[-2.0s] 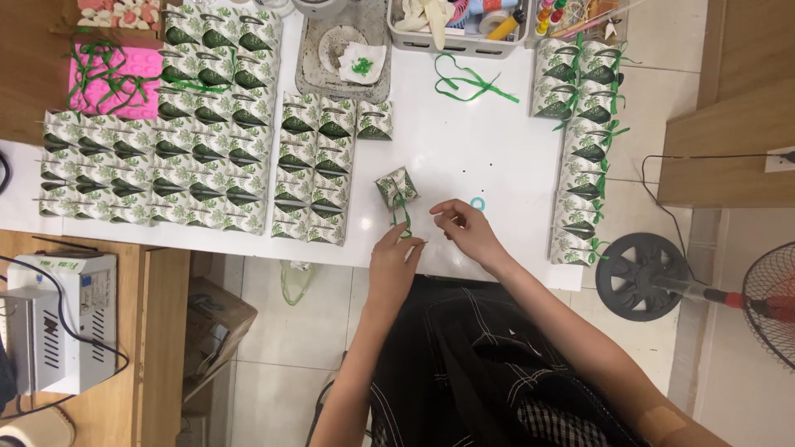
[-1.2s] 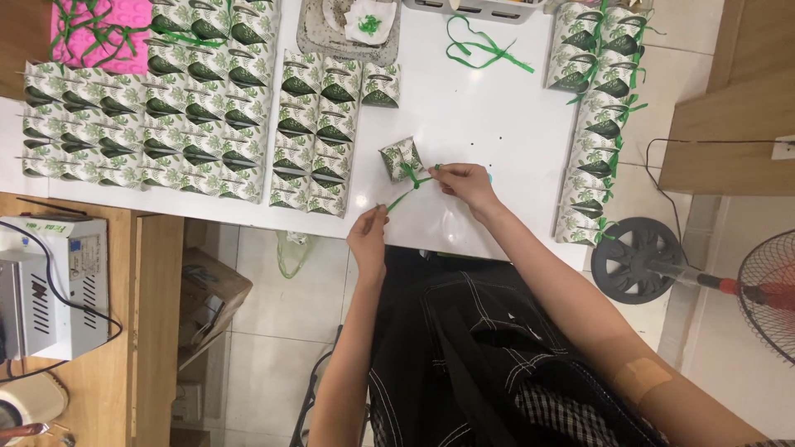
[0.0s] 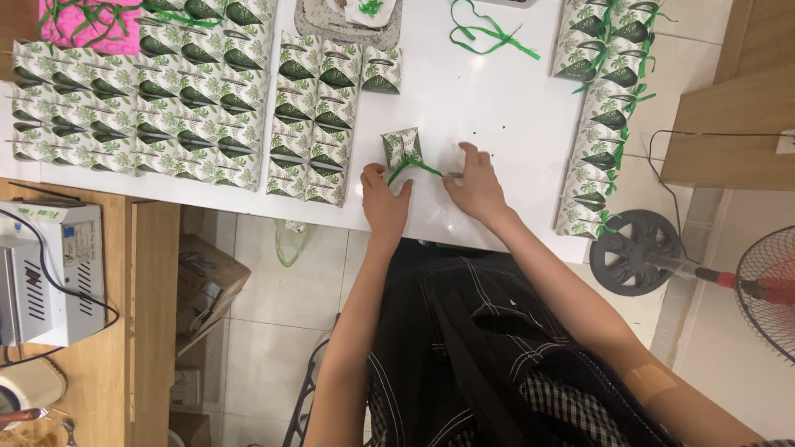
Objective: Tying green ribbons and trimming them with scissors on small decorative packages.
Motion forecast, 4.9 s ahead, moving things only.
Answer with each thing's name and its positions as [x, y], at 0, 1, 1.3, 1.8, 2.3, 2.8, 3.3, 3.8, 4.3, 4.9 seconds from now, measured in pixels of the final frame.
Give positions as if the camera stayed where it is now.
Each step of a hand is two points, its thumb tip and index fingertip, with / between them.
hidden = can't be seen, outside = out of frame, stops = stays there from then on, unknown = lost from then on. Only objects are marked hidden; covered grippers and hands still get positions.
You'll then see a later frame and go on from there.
small leaf-patterned gift box: [401, 148] [401, 148] [401, 148] [401, 148] [401, 148] [406, 144] [406, 143] [408, 144] [411, 142] [419, 138]
left hand: [411, 182]/[382, 168] [411, 182]/[407, 160] [409, 178]/[407, 168] [410, 182]/[410, 169] [411, 185]/[388, 172] [402, 181]/[399, 177] [399, 165]/[395, 176] [390, 159]/[387, 167] [389, 159]/[388, 166] [408, 160]/[407, 162]
right hand: [444, 182]/[458, 158] [420, 179]/[415, 176] [425, 171]/[424, 164] [420, 155]/[421, 163] [405, 163]/[418, 163] [420, 161]/[421, 162] [421, 156]/[426, 155] [426, 152]/[428, 153] [429, 151]/[433, 151] [442, 166]/[434, 161]

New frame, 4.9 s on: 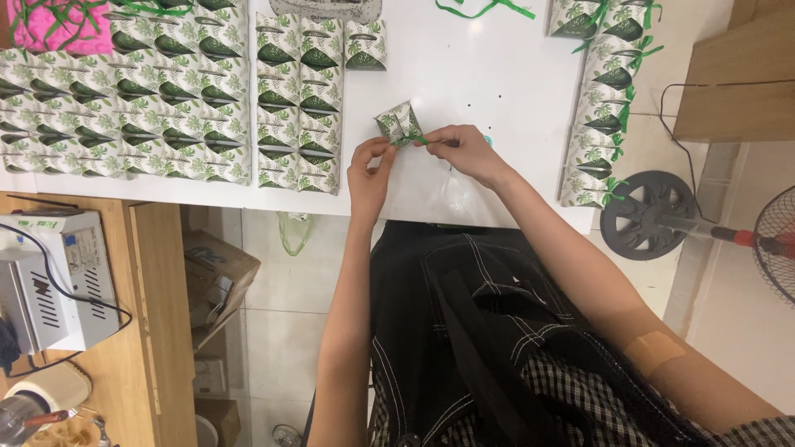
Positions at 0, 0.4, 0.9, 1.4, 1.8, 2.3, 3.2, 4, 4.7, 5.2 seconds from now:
small leaf-patterned gift box: [399, 124] [397, 127] [397, 130] [401, 134] [405, 136] [405, 137] [408, 134] [414, 132] stops
green ribbon: [409, 139] [409, 140] [404, 142] [403, 153] [407, 153] [410, 160] [413, 150] [416, 149] [419, 146] [422, 153]
left hand: [391, 148]/[391, 149] [401, 149]/[402, 141] [404, 152]/[383, 151] [411, 156]/[406, 146] [408, 159]/[405, 151] [408, 164]/[409, 156] [413, 155]/[410, 153] stops
right hand: [427, 150]/[419, 145] [418, 148]/[411, 119] [413, 143]/[408, 135] [413, 153]/[407, 143] [410, 158]/[405, 151] [409, 151]/[406, 149] [417, 140]/[425, 128] [421, 147]/[424, 147] [425, 146]/[427, 146] [428, 148]/[433, 150]

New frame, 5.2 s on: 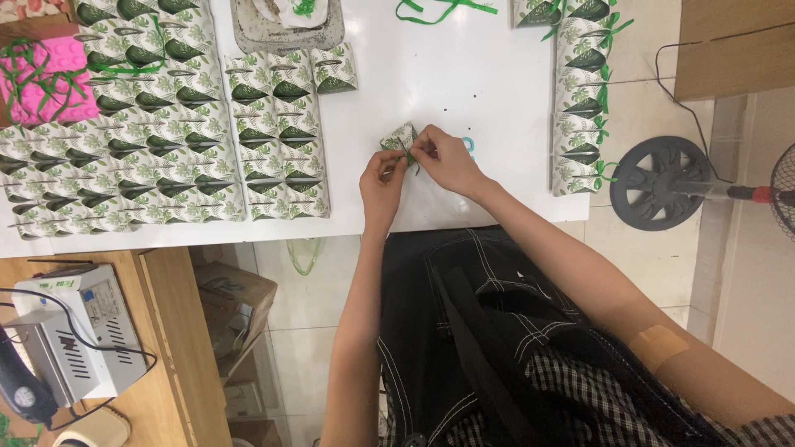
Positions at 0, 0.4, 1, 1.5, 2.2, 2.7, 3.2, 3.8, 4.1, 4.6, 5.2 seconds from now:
green ribbon: [409, 156] [402, 138] [407, 144] [409, 147] [404, 150] [398, 154] [402, 150] stops
left hand: [404, 161]/[398, 152] [397, 145]/[395, 141] [405, 148]/[400, 144] [404, 149]/[399, 146] [400, 152]/[390, 146] stops
right hand: [413, 151]/[419, 151] [409, 142]/[403, 127] [410, 142]/[410, 141] [413, 140]/[413, 139] [412, 153]/[409, 146] stops

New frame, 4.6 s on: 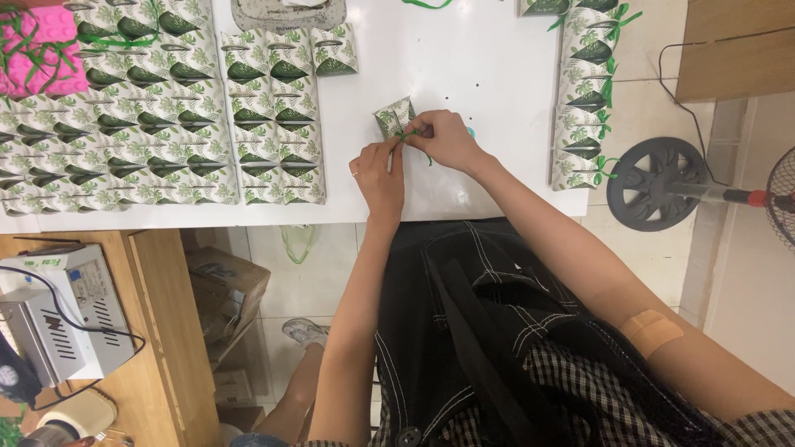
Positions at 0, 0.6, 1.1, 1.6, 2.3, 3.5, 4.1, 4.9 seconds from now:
left hand: [400, 146]/[397, 138] [401, 146]/[400, 135] [400, 144]/[397, 140] [403, 148]/[403, 143] [411, 143]/[405, 143] [407, 140]/[398, 144] [393, 146]/[389, 146] [382, 148]/[381, 152]
right hand: [409, 141]/[409, 135] [408, 140]/[409, 136] [411, 139]/[408, 133] [415, 138]/[411, 128] [409, 142]/[409, 129] [408, 146]/[413, 142] [417, 134]/[419, 131] [427, 127]/[429, 129]

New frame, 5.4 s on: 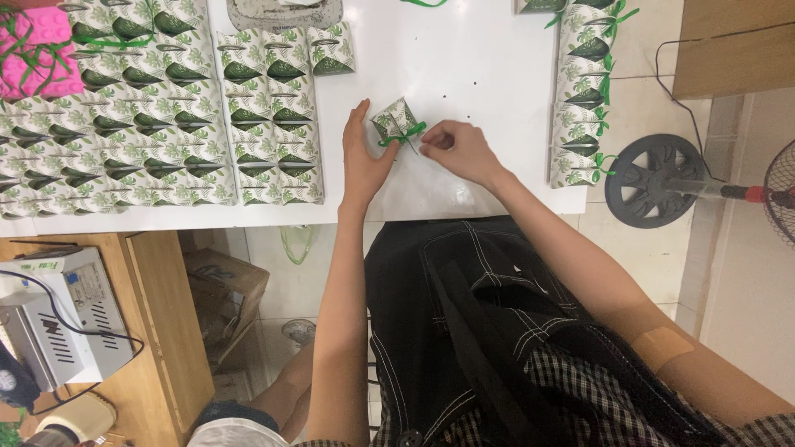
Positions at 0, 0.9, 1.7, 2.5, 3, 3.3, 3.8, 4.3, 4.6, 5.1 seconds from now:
green ribbon: [404, 137] [411, 134] [413, 133] [415, 135] [403, 119] [403, 116] [406, 128] [412, 135] [412, 140] [407, 143]
left hand: [392, 142]/[363, 101] [409, 138]/[389, 107] [410, 139]/[390, 109] [411, 139]/[392, 110] [400, 122]/[364, 102] [401, 123]/[366, 105] [404, 130]/[365, 104] [409, 136]/[375, 102] [406, 138]/[376, 98] [391, 136]/[386, 130]
right hand: [428, 142]/[430, 137] [406, 159]/[419, 143] [420, 141]/[415, 144] [430, 144]/[430, 146] [400, 161]/[414, 145] [385, 158]/[408, 141] [410, 150]/[417, 148] [412, 163]/[421, 159] [412, 170]/[421, 165] [422, 150]/[419, 134]

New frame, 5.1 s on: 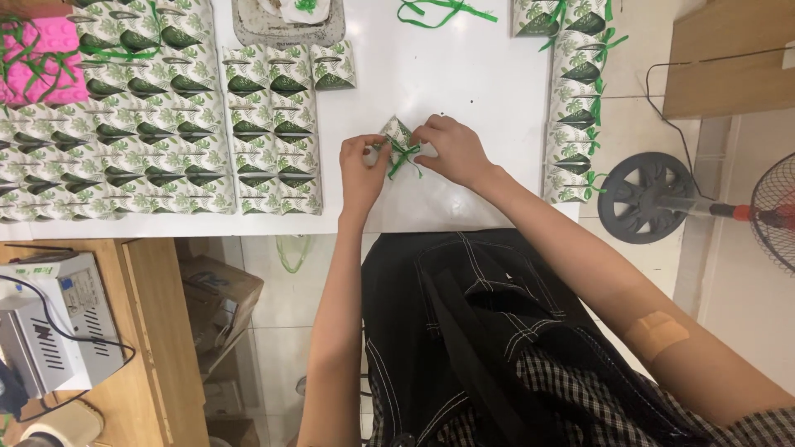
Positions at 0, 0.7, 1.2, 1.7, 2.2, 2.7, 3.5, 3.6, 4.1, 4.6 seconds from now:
small leaf-patterned gift box: [394, 137] [394, 137] [395, 138] [394, 139] [394, 140] [396, 144] [404, 143] stops
green ribbon: [404, 154] [402, 153] [403, 154] [406, 154] [406, 156] [407, 158] [415, 150] [417, 152] [422, 153] [423, 155]
left hand: [388, 148]/[383, 141] [397, 161]/[388, 155] [407, 166]/[395, 143] [401, 163]/[397, 162] [392, 161]/[391, 162] [390, 159]/[387, 157] [412, 166]/[401, 126] stops
right hand: [418, 161]/[415, 146] [420, 150]/[422, 145] [418, 155]/[419, 144] [419, 148]/[416, 145] [418, 147]/[421, 146] [419, 147]/[420, 144] [429, 158]/[432, 155] [429, 166]/[432, 163] [430, 163]/[428, 169] [429, 170]/[433, 159]

